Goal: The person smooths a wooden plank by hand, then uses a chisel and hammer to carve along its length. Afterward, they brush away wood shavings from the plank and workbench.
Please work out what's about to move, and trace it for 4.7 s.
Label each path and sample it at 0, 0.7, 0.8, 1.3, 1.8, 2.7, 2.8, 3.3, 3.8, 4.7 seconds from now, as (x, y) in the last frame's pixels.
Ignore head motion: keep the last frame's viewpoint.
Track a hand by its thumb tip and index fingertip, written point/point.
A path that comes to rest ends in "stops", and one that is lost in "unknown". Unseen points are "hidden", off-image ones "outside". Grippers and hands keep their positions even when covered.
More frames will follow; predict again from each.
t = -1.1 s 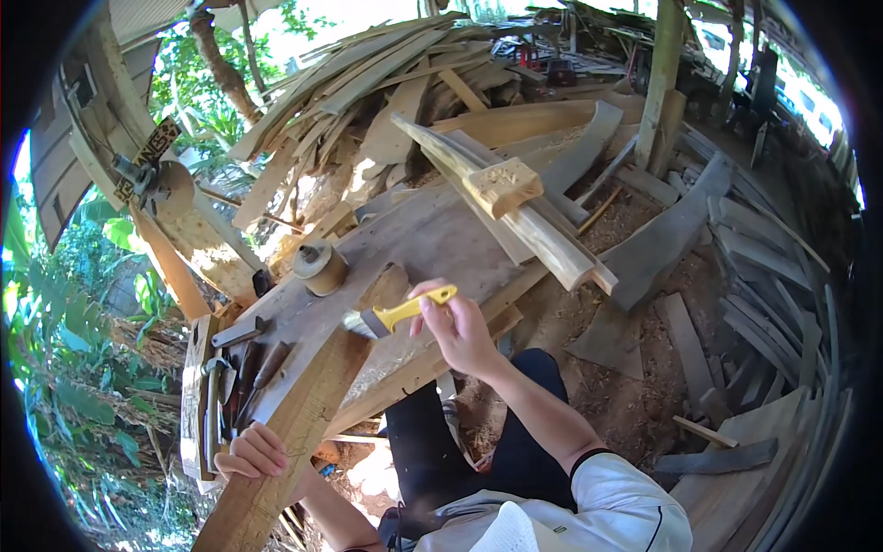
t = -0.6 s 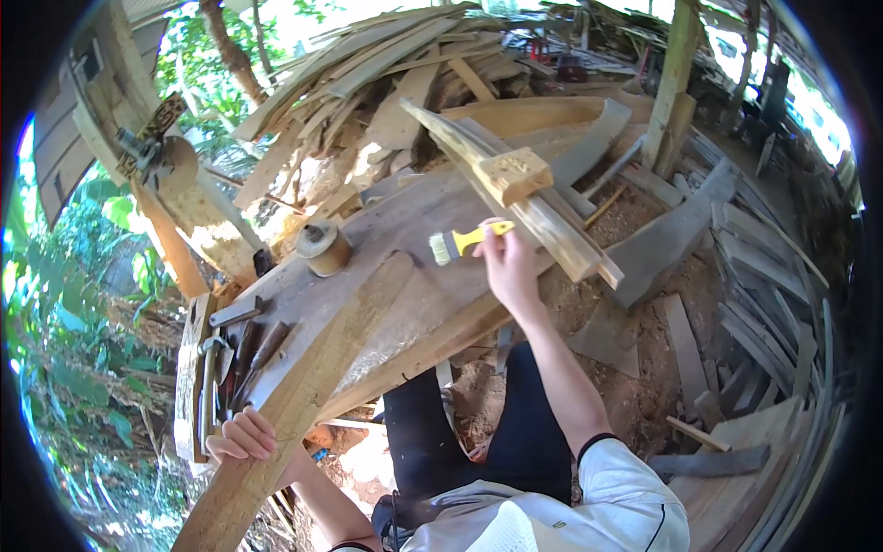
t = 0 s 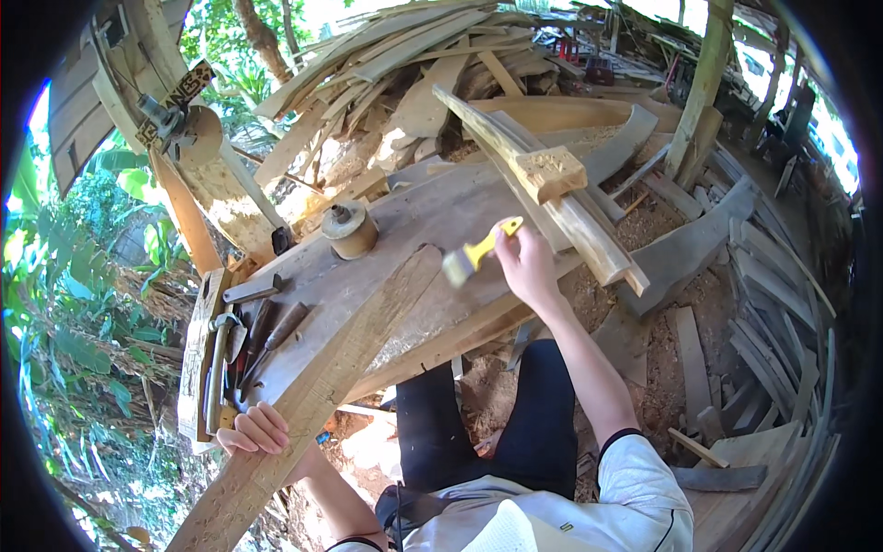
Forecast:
long wooden plank: (320, 388) (331, 369) (335, 368) (324, 380) (319, 375) (340, 335) (339, 362) (328, 387) (308, 382) (368, 345)
yellow-handled brush: (479, 251) (555, 319) (543, 320) (536, 253) (447, 266) (510, 261) (481, 264) (481, 243) (444, 245) (455, 274)
left hand: (232, 466)/(256, 449) (227, 456)/(251, 450) (229, 457)/(252, 449) (231, 467)/(248, 450) (224, 454)/(248, 432) (224, 445)/(234, 390) (229, 465)/(243, 412) (223, 456)/(252, 442) (201, 477)/(219, 451) (307, 442)/(318, 432)
right hand: (500, 233)/(502, 237) (578, 324)/(574, 321) (575, 317)/(572, 313) (547, 255)/(544, 250) (483, 237)/(480, 237) (549, 267)/(542, 254) (527, 260)/(519, 252) (510, 231)/(500, 231) (474, 236)/(472, 228) (479, 283)/(477, 273)

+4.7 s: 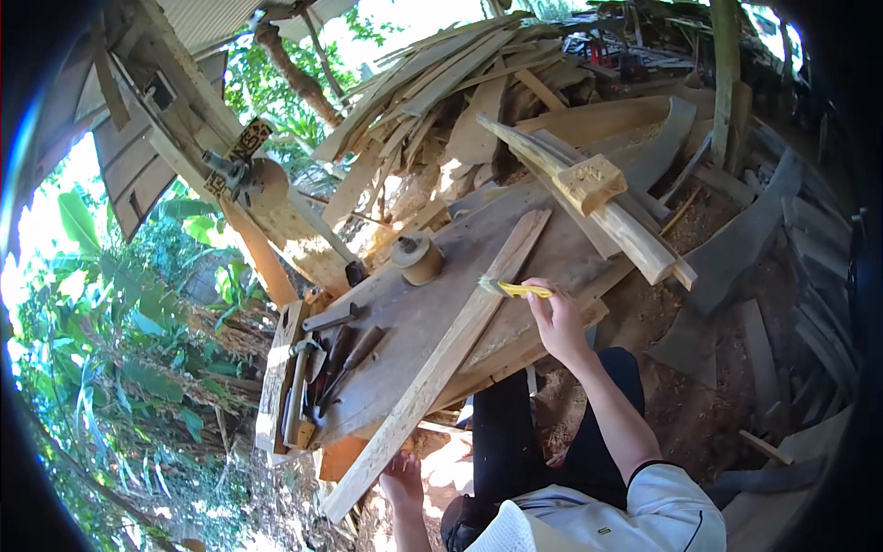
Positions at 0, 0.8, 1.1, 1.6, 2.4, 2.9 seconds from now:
yellow-handled brush: (513, 288) (355, 457) (338, 513) (500, 288) (522, 265) (352, 438)
left hand: (382, 454)/(393, 445) (387, 458)/(385, 449) (391, 450)/(393, 442) (393, 434)/(403, 423) (330, 474)/(347, 443) (338, 476)/(353, 439)
right hand: (536, 295)/(533, 286) (352, 480)/(347, 468) (348, 512)/(338, 506) (499, 298)/(499, 293) (517, 296)/(516, 286) (363, 446)/(357, 436)

